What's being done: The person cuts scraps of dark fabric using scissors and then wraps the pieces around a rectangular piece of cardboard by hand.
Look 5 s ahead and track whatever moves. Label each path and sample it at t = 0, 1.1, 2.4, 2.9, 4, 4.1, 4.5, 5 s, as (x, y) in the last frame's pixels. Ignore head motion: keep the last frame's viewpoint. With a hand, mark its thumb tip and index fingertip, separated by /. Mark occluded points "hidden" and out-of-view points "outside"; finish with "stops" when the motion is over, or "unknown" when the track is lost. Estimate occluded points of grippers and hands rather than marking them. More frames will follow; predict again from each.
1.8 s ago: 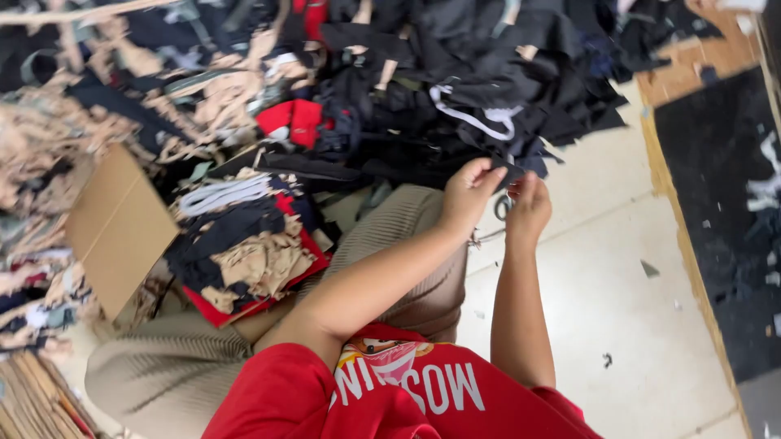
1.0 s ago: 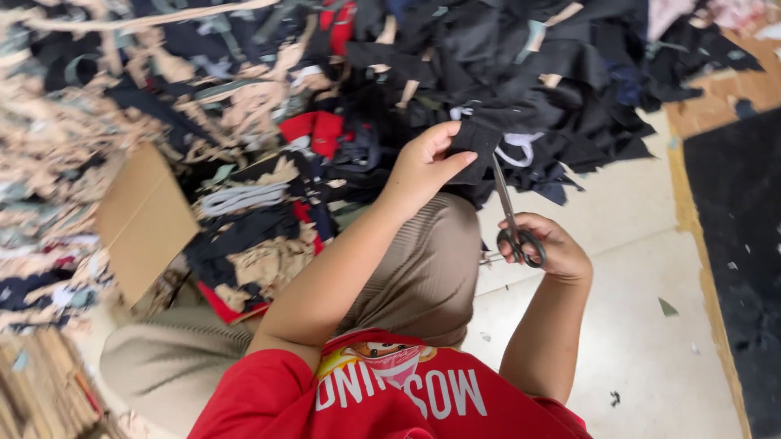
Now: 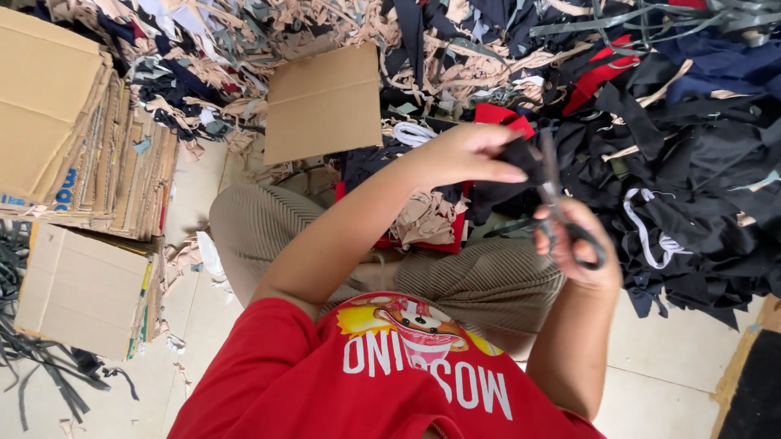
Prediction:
black-handled scissors: (558, 210) (699, 211) (496, 212) (473, 202) (561, 167) (535, 167) (730, 168) (520, 235)
black fabric strip: (506, 171) (585, 162) (438, 204) (444, 193) hidden hidden hidden hidden
black fabric strip: hidden hidden hidden hidden (495, 179) (508, 186) (645, 159) (483, 227)
left hand: (521, 183)/(527, 159) (466, 165)/(482, 143) (464, 194)/(485, 163) (454, 190)/(431, 200) (477, 185)/(485, 173) (501, 192)/(518, 184) (617, 189)/(631, 101) (547, 166)/(547, 179)
right hand: (585, 252)/(544, 209) (714, 252)/(678, 207) (526, 242)/(484, 211) (501, 231)/(471, 208) (506, 203)/(534, 167) (496, 195)/(528, 156) (673, 169)/(697, 162) (488, 244)/(507, 202)

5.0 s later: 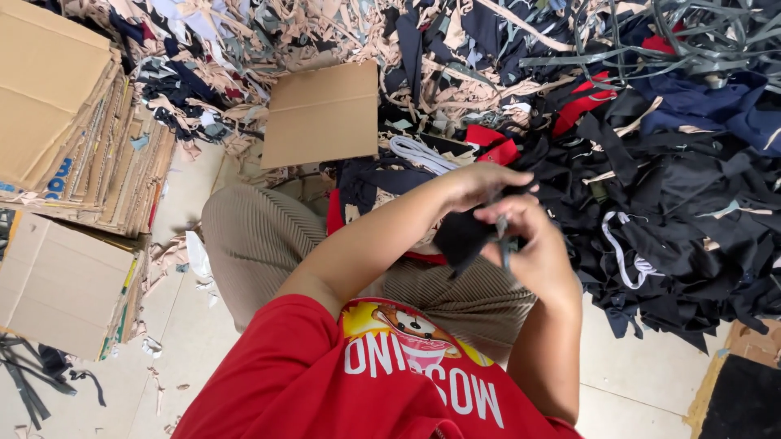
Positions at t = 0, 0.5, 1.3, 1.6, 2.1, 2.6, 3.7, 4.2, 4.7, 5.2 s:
black-handled scissors: (504, 238) (575, 204) (547, 201) (542, 189) (497, 238) (490, 206) (528, 182) (649, 180) (544, 178) hidden
black fabric strip: (470, 232) (505, 215) (418, 181) (409, 177) (405, 171) (388, 172) (426, 205) (422, 166) (464, 149) (476, 173)
left hand: (530, 177)/(530, 190) (501, 226)/(499, 215) (340, 175)/(334, 160) (496, 183)/(498, 163) (482, 177)/(489, 163) (484, 192)/(481, 191) (476, 223)/(487, 218) (442, 140)/(449, 137) (476, 122)/(481, 114) (486, 186)/(480, 162)
right hand: (474, 246)/(493, 207) (550, 198)/(561, 197) (517, 194)/(534, 197) (511, 183)/(526, 184) (500, 253)/(480, 244) (497, 224)/(468, 210) (512, 170)/(511, 173) (592, 181)/(625, 173) (502, 191)/(539, 174) (546, 201)/(548, 200)

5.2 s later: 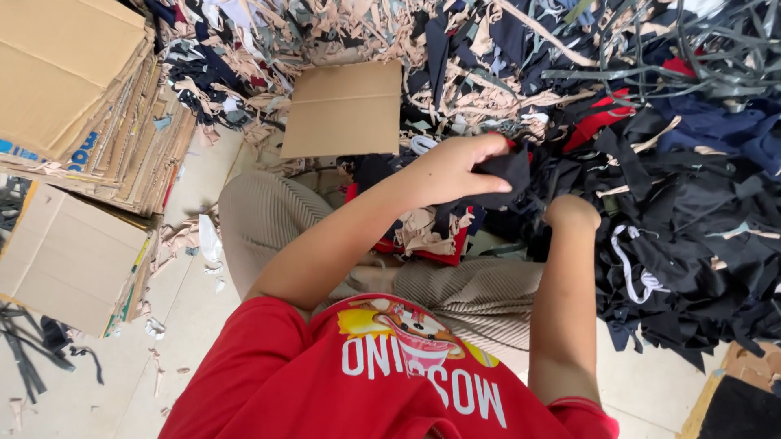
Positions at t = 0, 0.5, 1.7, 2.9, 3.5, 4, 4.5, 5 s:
black fabric strip: (503, 177) (498, 159) (474, 127) (431, 147) (446, 153) (444, 150) (431, 150) (445, 154)
left hand: (512, 190)/(507, 166) (469, 202)/(468, 173) (429, 157)/(447, 131) (359, 122)/(373, 112) (371, 137)/(375, 117) (370, 130)/(370, 106) (477, 186)/(483, 161) (446, 156)/(452, 148)
right hand: (557, 213)/(559, 212) (543, 123)/(545, 123) (529, 110)/(536, 98) (494, 168)/(508, 168) (523, 176)/(538, 166) (521, 176)/(537, 171) (501, 183)/(512, 185) (497, 157)/(507, 158)

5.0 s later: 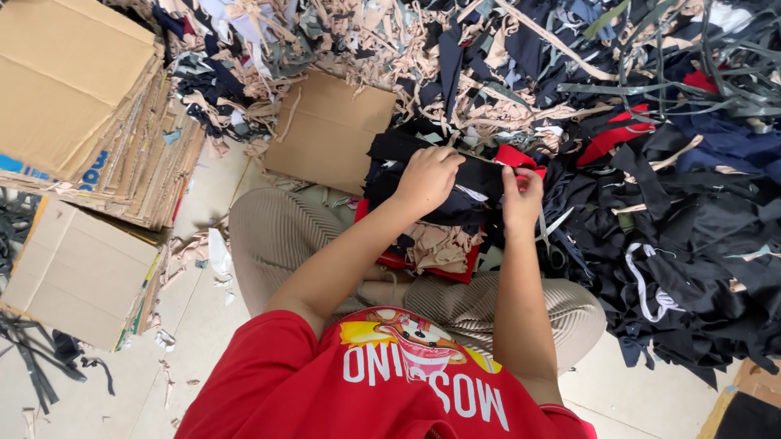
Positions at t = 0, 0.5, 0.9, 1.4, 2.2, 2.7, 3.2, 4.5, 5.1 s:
black fabric strip: (445, 210) (445, 210) (445, 210) (445, 210) (445, 210) (445, 210) (454, 216) (442, 194) (436, 188)
black fabric strip: (454, 167) (428, 153) (462, 169) (453, 165) (449, 165) (438, 160) stops
left hand: (455, 169)/(462, 160) (514, 164)/(518, 145) (493, 164)/(512, 147) (490, 167)/(516, 150) (418, 122)/(430, 110) (379, 134)/(375, 132) (465, 230)/(467, 211) (373, 161)/(386, 164) (374, 175)/(379, 149)
right hand: (507, 169)/(517, 169) (515, 184)/(527, 174) (532, 173)/(532, 180) (492, 175)/(505, 167) (499, 176)/(504, 173) (500, 176)/(513, 171) (468, 219)/(471, 208) (510, 200)/(517, 199) (503, 204)/(509, 202)

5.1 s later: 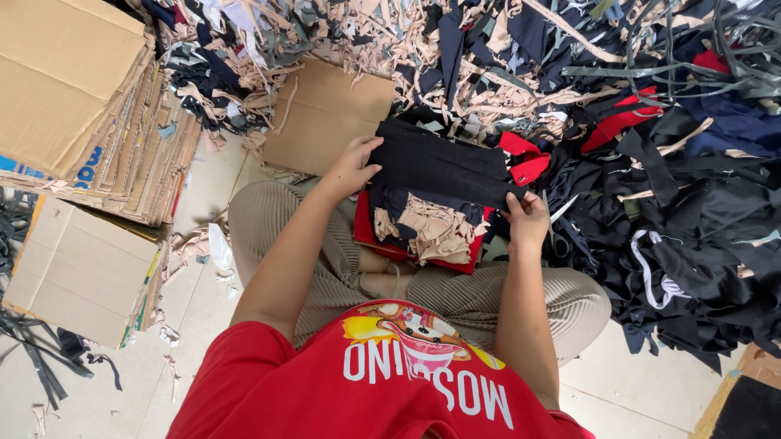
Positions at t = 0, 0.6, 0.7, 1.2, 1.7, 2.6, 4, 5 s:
navy blue fabric strip: (738, 127) (738, 127) (738, 127) (738, 127) (738, 127) (738, 127) (640, 187) (518, 190)
left hand: (378, 166)/(383, 139) (377, 153)/(367, 147) (370, 153)/(368, 146) (396, 162)/(400, 152) (407, 170)/(409, 165) (486, 171)/(484, 169) (546, 237)/(541, 249) (519, 179)/(520, 170)
right hand: (510, 193)/(515, 191) (521, 192)/(522, 194) (523, 191)/(524, 192) (492, 195)/(493, 187) (549, 176)/(550, 167) (668, 149)/(677, 133) (757, 154)/outside (530, 229)/(561, 228)

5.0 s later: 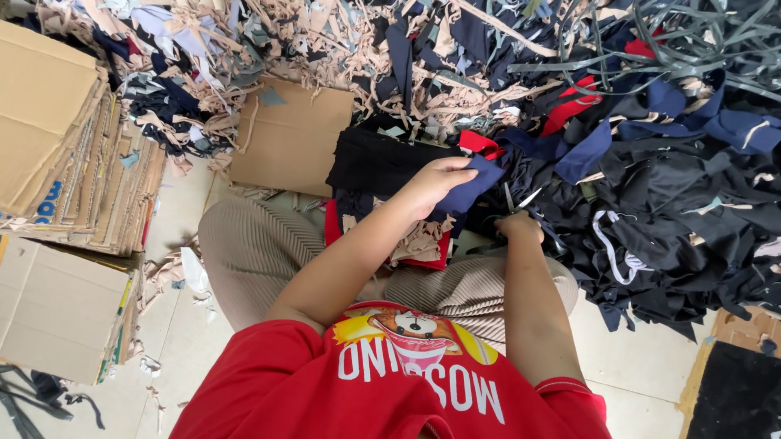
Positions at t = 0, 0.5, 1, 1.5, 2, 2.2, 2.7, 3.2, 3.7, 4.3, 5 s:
black-handled scissors: (514, 212) (540, 218) (507, 191) (475, 231) (468, 267) (467, 269) (469, 264) (470, 269) (458, 252) (456, 230) (456, 221)
navy blue fabric strip: (473, 183) (472, 167) (462, 177) (407, 196) (407, 206) (403, 208) (414, 208) stops
left hand: (471, 172)/(472, 164) (478, 168)/(477, 144) (465, 184)/(473, 155) (348, 203)/(346, 201) (341, 191)/(340, 182) (329, 181)/(322, 166) (470, 204)/(460, 199) (452, 208)/(450, 191) (452, 209)/(450, 190) (448, 198)/(436, 176) (455, 213)/(446, 204)
right hand: (495, 220)/(525, 216) (530, 234)/(544, 223) (532, 209)/(490, 192) (482, 245)/(466, 233) (473, 274)/(459, 269) (470, 277)/(457, 271) (469, 272)/(457, 261) (476, 275)/(458, 270) (459, 260)/(446, 251) (462, 243)/(440, 231) (466, 234)/(445, 220)

